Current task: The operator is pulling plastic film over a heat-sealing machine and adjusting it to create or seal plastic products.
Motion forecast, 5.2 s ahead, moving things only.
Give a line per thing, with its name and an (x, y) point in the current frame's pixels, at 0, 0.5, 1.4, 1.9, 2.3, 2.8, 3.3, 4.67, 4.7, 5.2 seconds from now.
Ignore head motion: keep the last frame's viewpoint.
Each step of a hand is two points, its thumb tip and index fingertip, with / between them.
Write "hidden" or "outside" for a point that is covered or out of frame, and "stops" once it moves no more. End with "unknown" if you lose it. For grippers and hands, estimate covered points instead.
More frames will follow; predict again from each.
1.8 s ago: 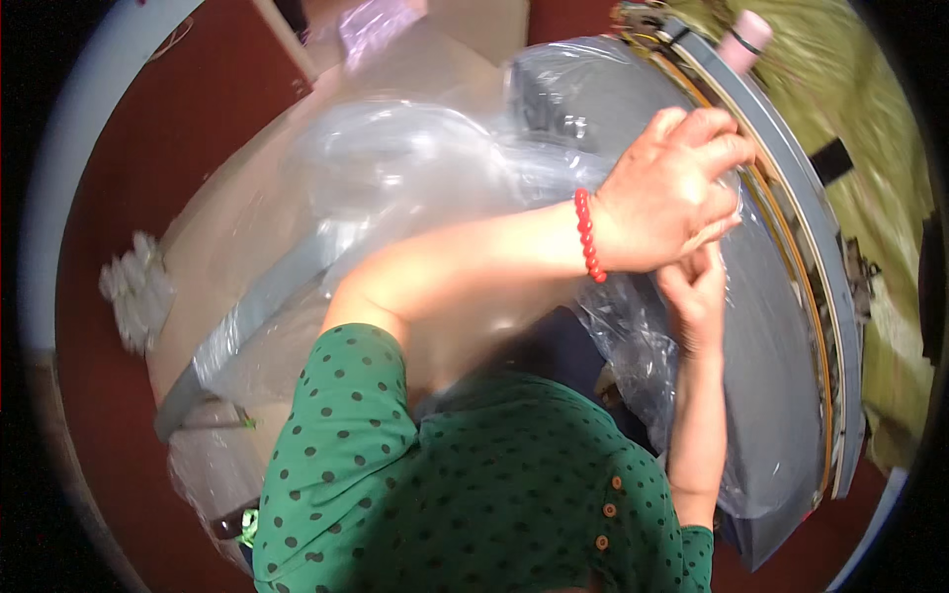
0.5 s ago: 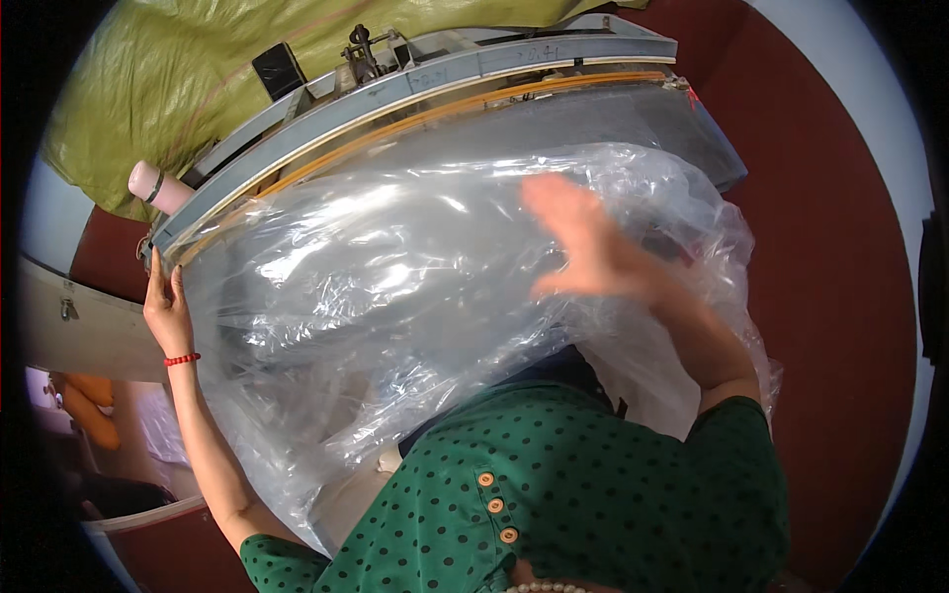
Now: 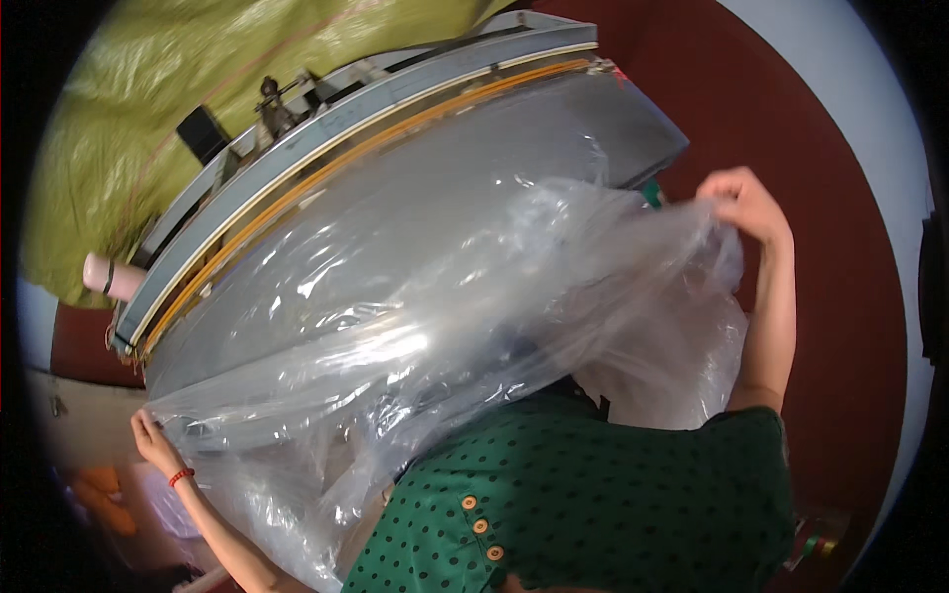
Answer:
clear plastic film: (437, 334) (423, 310) (437, 296) (450, 289) (424, 303) (408, 302) (336, 357) (390, 286) (395, 279) (392, 273)
left hand: (142, 411)/(148, 413) (158, 408)/(161, 413) (164, 421)/(163, 428) (162, 423)/(164, 433) (160, 428)/(163, 435) (160, 453)/(170, 458) (152, 399)/(147, 412) (161, 345)/(166, 345) (160, 343)/(166, 346) (158, 335)/(165, 334)
right hand: (713, 208)/(707, 209) (541, 182)/(532, 162) (686, 158)/(691, 163) (671, 142)/(675, 138) (584, 121)/(592, 125) (545, 112)/(550, 110) (634, 99)/(641, 100) (601, 74)/(604, 77) (588, 71)/(592, 74) (592, 68)/(594, 69)

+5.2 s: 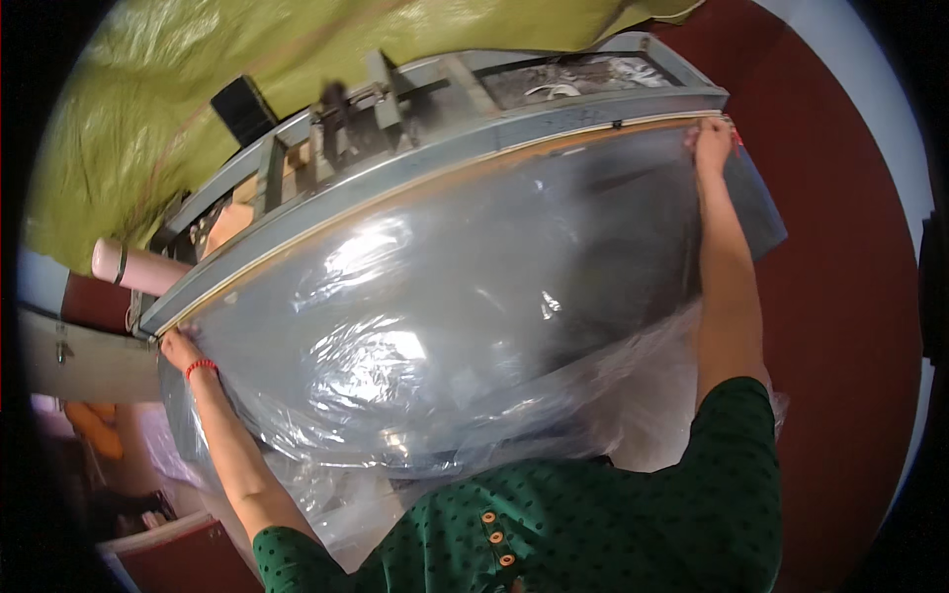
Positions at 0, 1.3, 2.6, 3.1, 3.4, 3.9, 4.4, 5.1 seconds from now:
clear plastic film: (445, 326) (385, 453) (496, 362) (542, 348) (456, 368) (406, 395) (402, 380) (460, 315)
left hand: (172, 321)/(180, 321) (284, 496)/(280, 492) (375, 279)/(372, 278) (711, 257)/(707, 241) (350, 498)/(373, 483) (275, 410)/(249, 373) (246, 337)/(234, 324) (181, 310)/(185, 315)
right hand: (701, 118)/(702, 119) (691, 157)/(689, 155) (747, 180)/(756, 186) (747, 183)/(753, 190) (759, 181)/(766, 184) (748, 174)/(756, 177) (769, 179)/(768, 183) (696, 115)/(698, 122)

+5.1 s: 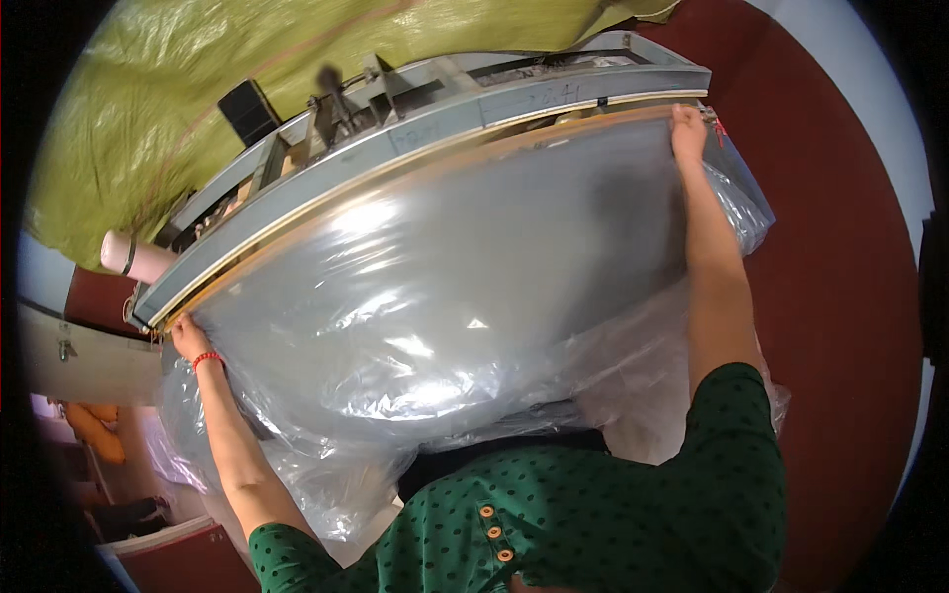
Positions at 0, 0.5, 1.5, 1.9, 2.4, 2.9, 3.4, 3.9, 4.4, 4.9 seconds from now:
clear plastic film: (452, 304) (436, 314) (289, 471) (365, 430) (313, 430) (364, 392) (516, 352) (536, 339) (474, 349) (485, 356)
left hand: (184, 311)/(188, 316) (172, 325)/(180, 323) (196, 436)/(190, 426) (324, 494)/(323, 490) (98, 433)/(95, 433) (192, 385)/(169, 366) (546, 262)/(542, 271) (657, 234)/(652, 237) (268, 315)/(267, 306) (442, 355)/(414, 309)
right hand: (672, 106)/(676, 113) (673, 105)/(674, 105) (244, 346)/(225, 313) (586, 143)/(582, 139) (771, 182)/(771, 185) (729, 166)/(738, 172) (714, 171)/(725, 177) stops

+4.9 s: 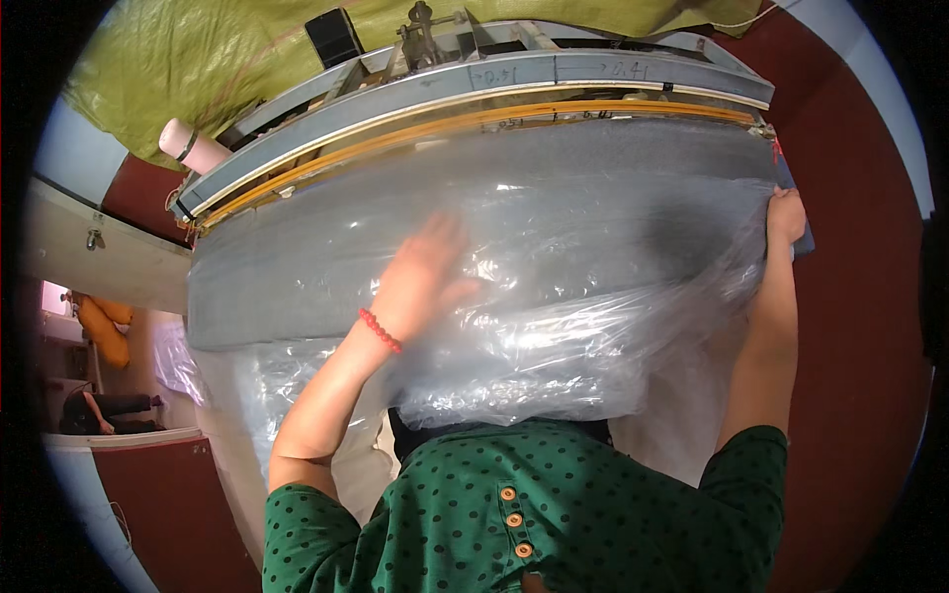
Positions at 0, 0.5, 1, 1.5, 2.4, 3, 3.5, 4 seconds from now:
clear plastic film: (519, 304) (531, 313) (497, 271) (493, 259) (467, 310) (416, 334) (354, 310) (433, 301)
left hand: (481, 284)/(465, 234) (452, 205)/(439, 201) (290, 174)/(296, 181) (271, 186)/(272, 185) (366, 206)/(368, 208) (333, 267)/(334, 265) (120, 292)/(105, 288) (226, 271)/(210, 254)
right hand: (779, 186)/(786, 194) (827, 209)/(824, 212) (686, 112)/(688, 119) (682, 107)/(687, 110) (411, 205)/(406, 159) (389, 172)/(380, 170) (773, 169)/(771, 172) (788, 186)/(790, 188)

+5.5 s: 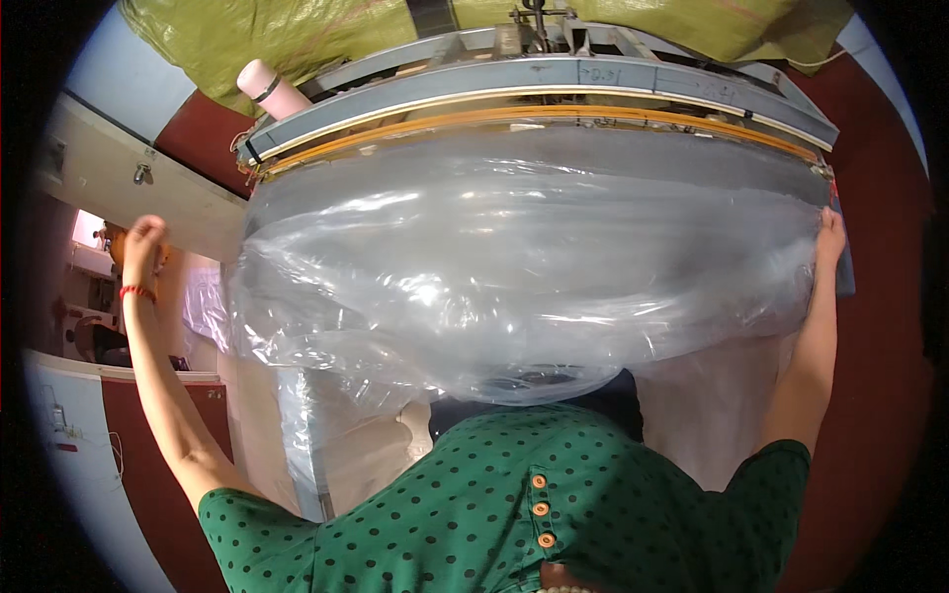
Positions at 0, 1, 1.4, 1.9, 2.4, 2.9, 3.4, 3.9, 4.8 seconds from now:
clear plastic film: (512, 289) (536, 274) (547, 264) (570, 244) (562, 242) (508, 249) (525, 278) (545, 273) (557, 258)
left hand: (161, 231)/(160, 228) (406, 167)/(399, 170) (406, 151)/(405, 150) (325, 145)/(329, 155) (318, 154)/(329, 147) (276, 189)/(272, 188) (327, 299)/(334, 284) (318, 215)/(323, 183) (408, 159)/(397, 154)
right hand: (826, 208)/(826, 211) (849, 237)/(844, 237) (869, 248)/(864, 246) (783, 141)/(781, 147) (800, 155)/(801, 157) (565, 124)/(575, 119) (811, 224)/(817, 232) (818, 232)/(823, 244) (832, 263)/(835, 272)

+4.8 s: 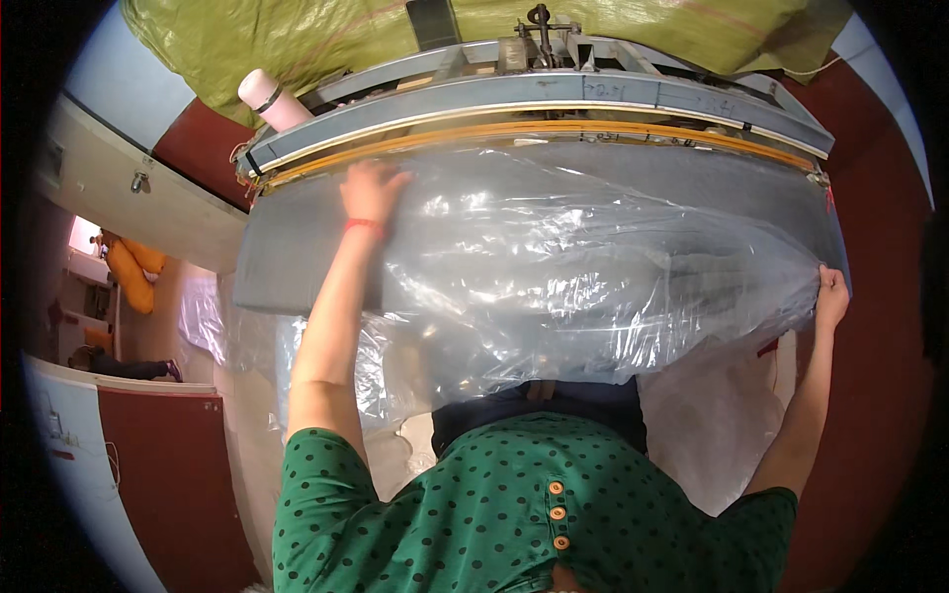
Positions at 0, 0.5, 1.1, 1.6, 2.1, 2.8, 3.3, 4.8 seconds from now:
clear plastic film: (556, 274) (572, 280) (588, 300) (575, 260) (534, 274) (523, 250) (521, 243) (525, 318)
left hand: (404, 176)/(393, 171) (432, 167)/(426, 168) (450, 176)/(442, 171) (296, 140)/(300, 146) (263, 174)/(269, 178) (335, 158)/(339, 165) (342, 156)/(341, 168) (457, 240)/(438, 216)
right hand: (825, 266)/(828, 275) (833, 279)/(833, 287) (837, 323)/(834, 330) (798, 191)/(806, 176) (581, 196)/(585, 184) (601, 126)/(615, 122) (605, 128)/(627, 132) (420, 172)/(426, 163)

